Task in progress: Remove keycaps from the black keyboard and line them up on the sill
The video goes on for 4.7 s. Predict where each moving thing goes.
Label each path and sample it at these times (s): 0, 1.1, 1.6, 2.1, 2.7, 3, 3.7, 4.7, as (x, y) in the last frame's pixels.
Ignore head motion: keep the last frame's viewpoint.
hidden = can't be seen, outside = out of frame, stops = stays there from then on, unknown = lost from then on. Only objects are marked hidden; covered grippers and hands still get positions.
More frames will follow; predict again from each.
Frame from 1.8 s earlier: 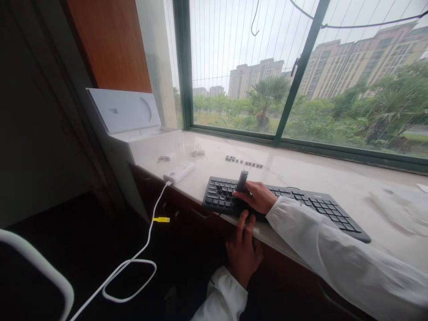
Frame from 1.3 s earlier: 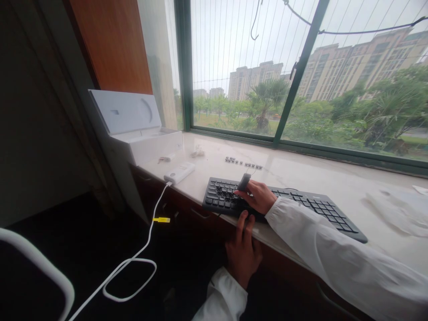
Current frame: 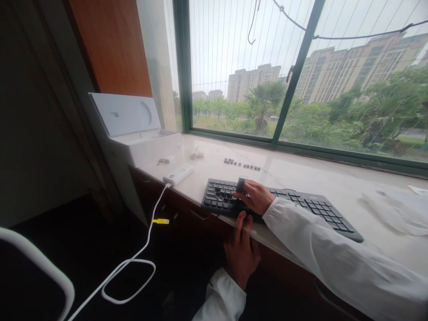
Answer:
black keycap puller brush tool: (240, 187) (239, 192) (235, 193) (235, 193) (235, 192) (238, 190) (238, 192) (233, 197)

